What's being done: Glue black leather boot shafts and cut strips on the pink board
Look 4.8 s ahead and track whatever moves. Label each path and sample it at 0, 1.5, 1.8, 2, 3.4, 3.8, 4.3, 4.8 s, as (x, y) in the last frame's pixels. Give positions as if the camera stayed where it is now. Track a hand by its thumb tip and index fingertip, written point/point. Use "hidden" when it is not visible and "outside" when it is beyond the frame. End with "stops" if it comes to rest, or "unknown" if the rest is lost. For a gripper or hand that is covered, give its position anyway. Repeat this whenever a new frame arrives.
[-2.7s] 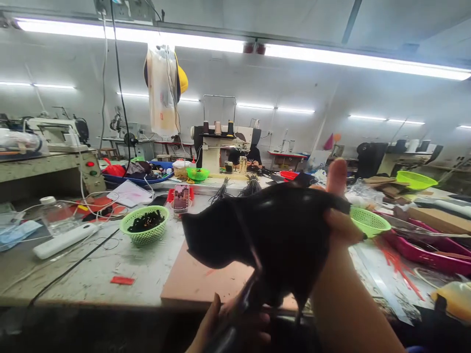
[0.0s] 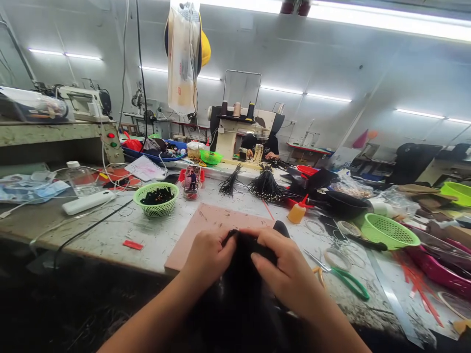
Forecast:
black leather boot shaft: (241, 289) (232, 304) (252, 301) (245, 300) (256, 303) (258, 301) (266, 301) (271, 297)
left hand: (235, 235)/(237, 249) (231, 252)/(238, 255) (237, 320)/(247, 280) (236, 292)/(241, 279) (239, 286)/(261, 271) (240, 283)/(263, 272) (246, 265)/(259, 272) (250, 266)/(267, 262)
right hand: (255, 255)/(255, 261) (245, 267)/(241, 276) (250, 262)/(256, 271) (251, 278)/(258, 296) (243, 263)/(253, 267) (247, 263)/(256, 268) (254, 266)/(268, 260) (258, 251)/(269, 252)

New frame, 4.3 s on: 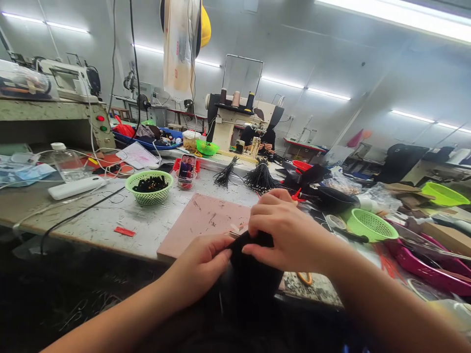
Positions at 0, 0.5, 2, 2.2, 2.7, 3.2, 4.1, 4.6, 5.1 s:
black leather boot shaft: (254, 282) (259, 279) (257, 295) (260, 286) (263, 284) (258, 285) (264, 272) stops
left hand: (237, 250)/(248, 257) (240, 250)/(257, 247) (248, 251)/(244, 261) (247, 250)/(241, 262) (246, 251)/(253, 241) (250, 239)/(247, 249) (250, 245)/(256, 244) (249, 246)/(255, 242) (251, 247)/(254, 247)
right hand: (245, 251)/(258, 246) (249, 237)/(259, 238) (250, 239)/(253, 247) (258, 239)/(251, 235) (259, 228)/(253, 229) (249, 231)/(247, 234) (253, 214)/(253, 220) (251, 221)/(251, 224) (250, 220)/(256, 225)

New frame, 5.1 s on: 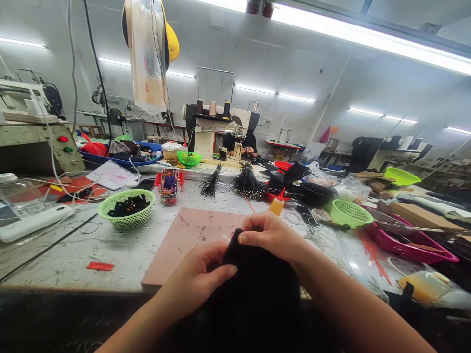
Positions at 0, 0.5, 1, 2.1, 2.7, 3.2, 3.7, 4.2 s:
black leather boot shaft: (259, 294) (259, 297) (263, 307) (270, 318) (264, 306) (250, 297) (250, 316) (231, 331)
left hand: (241, 267)/(244, 266) (245, 261)/(244, 250) (250, 274)/(252, 249) (251, 273)/(251, 287) (242, 264)/(250, 267) (214, 261)/(205, 286) (196, 302)/(199, 249) (223, 293)/(226, 259)
right hand: (235, 239)/(244, 240) (233, 239)/(245, 240) (240, 239)/(250, 249) (249, 261)/(252, 259) (236, 243)/(238, 251) (289, 253)/(289, 272) (248, 291)/(261, 299) (227, 288)/(234, 297)

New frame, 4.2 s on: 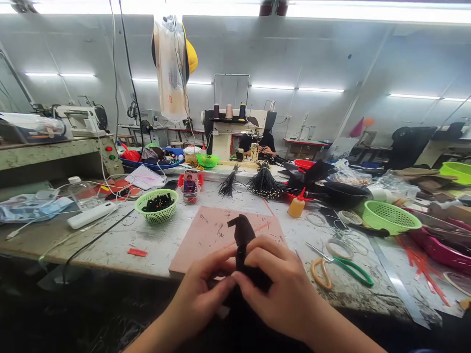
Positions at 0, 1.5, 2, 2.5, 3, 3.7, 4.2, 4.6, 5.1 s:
black leather boot shaft: (244, 306) (238, 302) (243, 298) (243, 298) (232, 300) (234, 297) (221, 297) (220, 296) (218, 293)
left hand: (237, 275)/(240, 247) (234, 260)/(243, 248) (225, 252)/(228, 247) (230, 256)/(227, 250) (217, 252)/(211, 251) (217, 247)/(214, 243) (210, 264)/(205, 257) (208, 260)/(208, 252) (207, 266)/(215, 252)
right hand: (240, 270)/(246, 278) (239, 261)/(240, 273) (245, 253)/(251, 267) (243, 247)/(248, 262) (238, 261)/(244, 265) (238, 252)/(243, 259) (226, 255)/(230, 253) (225, 253)/(231, 252) (222, 251)/(226, 250)

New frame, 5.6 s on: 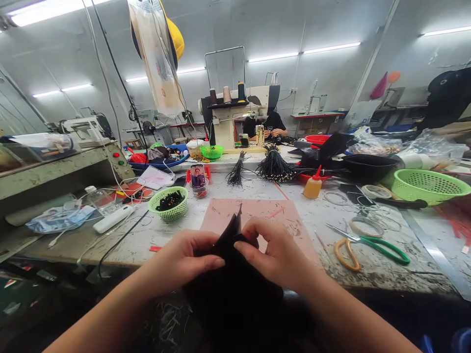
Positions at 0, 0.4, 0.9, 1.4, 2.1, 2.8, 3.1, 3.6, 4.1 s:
black leather boot shaft: (232, 292) (233, 292) (232, 289) (234, 291) (233, 295) (235, 296) (237, 296) (245, 293) (244, 292)
left hand: (227, 265)/(240, 255) (227, 266)/(242, 252) (233, 259)/(245, 244) (232, 259)/(245, 246) (233, 260)/(243, 246) (233, 266)/(247, 249) (234, 266)/(249, 256) (232, 271)/(250, 260) (230, 262)/(236, 270)
right hand: (240, 244)/(252, 250) (241, 244)/(251, 248) (241, 244)/(250, 248) (240, 245)/(247, 251) (237, 250)/(244, 259) (241, 245)/(251, 258) (244, 246)/(253, 260) (253, 242)/(261, 246) (240, 267)/(239, 239)

